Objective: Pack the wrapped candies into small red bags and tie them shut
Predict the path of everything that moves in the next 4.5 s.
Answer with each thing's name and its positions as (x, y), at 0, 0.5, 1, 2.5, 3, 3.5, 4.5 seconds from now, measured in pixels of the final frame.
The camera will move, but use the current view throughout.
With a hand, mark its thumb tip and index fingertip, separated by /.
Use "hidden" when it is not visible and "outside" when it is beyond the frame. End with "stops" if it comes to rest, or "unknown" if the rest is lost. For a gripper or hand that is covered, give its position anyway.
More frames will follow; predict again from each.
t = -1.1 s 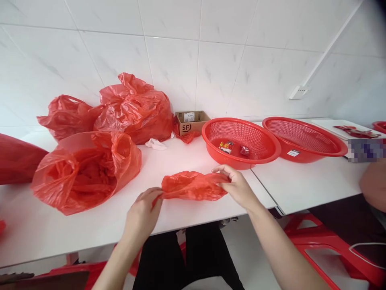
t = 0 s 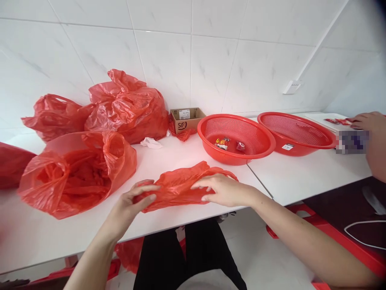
small red plastic bag: (183, 186) (180, 188) (181, 186) (192, 198) (183, 200) (183, 195) (184, 193)
red, yellow and white candy packet: (222, 143) (222, 143) (222, 143) (216, 129) (205, 159) (180, 187) (180, 187)
left hand: (156, 192)/(156, 184) (160, 201)/(165, 188) unknown
right hand: (204, 197)/(189, 189) (202, 187)/(198, 168) (195, 177)/(189, 177) (212, 140)/(212, 131) (197, 181)/(192, 173) (202, 189)/(195, 181) (196, 154)/(192, 151)

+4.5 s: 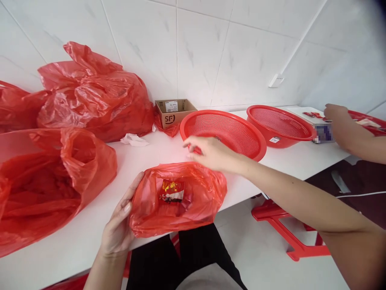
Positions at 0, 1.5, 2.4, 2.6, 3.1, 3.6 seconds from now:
small red plastic bag: (177, 199) (174, 202) (173, 204) (174, 202) (167, 207) (173, 204)
red plastic colander basket: (223, 135) (223, 135) (223, 135) (223, 135) (231, 140) (238, 147)
small red wrapped candy: hidden hidden (180, 173) (168, 207) stops
left hand: (132, 199)/(137, 174) (125, 197)/(132, 176) (123, 200)/(130, 175) (121, 200)/(130, 176) (114, 200)/(130, 177) (121, 197)/(134, 176)
right hand: (188, 154)/(184, 150) (201, 155)/(204, 156) (176, 182)/(165, 175) (188, 155)/(179, 147) (212, 192)/(201, 180) (222, 151)/(219, 145)

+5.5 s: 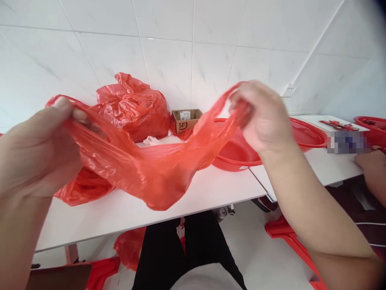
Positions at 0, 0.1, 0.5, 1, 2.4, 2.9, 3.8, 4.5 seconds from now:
small red plastic bag: (162, 171) (166, 163) (158, 155) (164, 181) (180, 176) (178, 197) (177, 178) (167, 189)
left hand: (56, 121)/(97, 109) (65, 102)/(89, 111) (141, 109)/(147, 89) (161, 117)/(150, 140) (156, 192)/(169, 201) (187, 166)/(182, 177) (174, 163)/(167, 164) (159, 165)/(160, 168)
right hand: (232, 87)/(226, 109) (224, 82)/(226, 101) (182, 99)/(189, 107) (169, 129)/(166, 122) (186, 134)/(190, 143) (165, 143)/(163, 149) (178, 167)/(173, 157) (171, 189)/(172, 189)

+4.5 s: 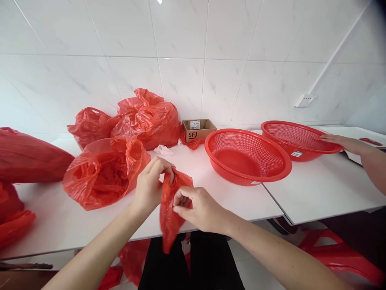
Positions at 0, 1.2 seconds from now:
small red plastic bag: (175, 201) (180, 214)
left hand: (169, 176)/(169, 179) (174, 190)/(179, 190)
right hand: (179, 202)/(180, 202) (187, 189)/(183, 190)

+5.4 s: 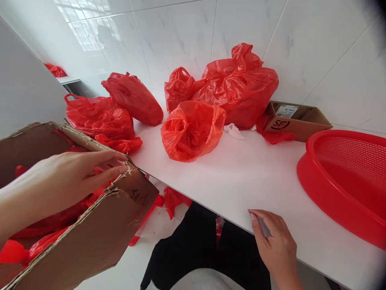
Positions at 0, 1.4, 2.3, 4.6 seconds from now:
right hand: (253, 217)/(249, 212) outside outside/(348, 181) (197, 163)/(196, 153)

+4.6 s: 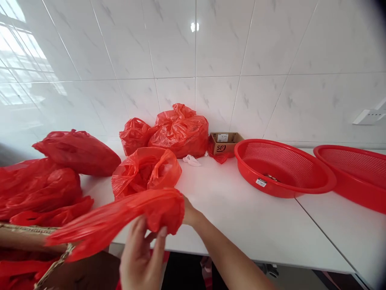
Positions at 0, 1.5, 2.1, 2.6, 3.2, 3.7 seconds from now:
small red plastic bag: (130, 216) (203, 209) (207, 212) (209, 207) (211, 206) (220, 210)
left hand: (157, 231)/(145, 212) (196, 220)/(193, 211) (190, 216)/(181, 219) (205, 225)/(203, 212) (194, 222)/(193, 211) (187, 197)/(189, 200)
right hand: (161, 205)/(158, 195) (218, 214)/(212, 213) (210, 239)/(201, 242) (216, 219)/(206, 206) (240, 219)/(238, 204) (266, 240)/(257, 236)

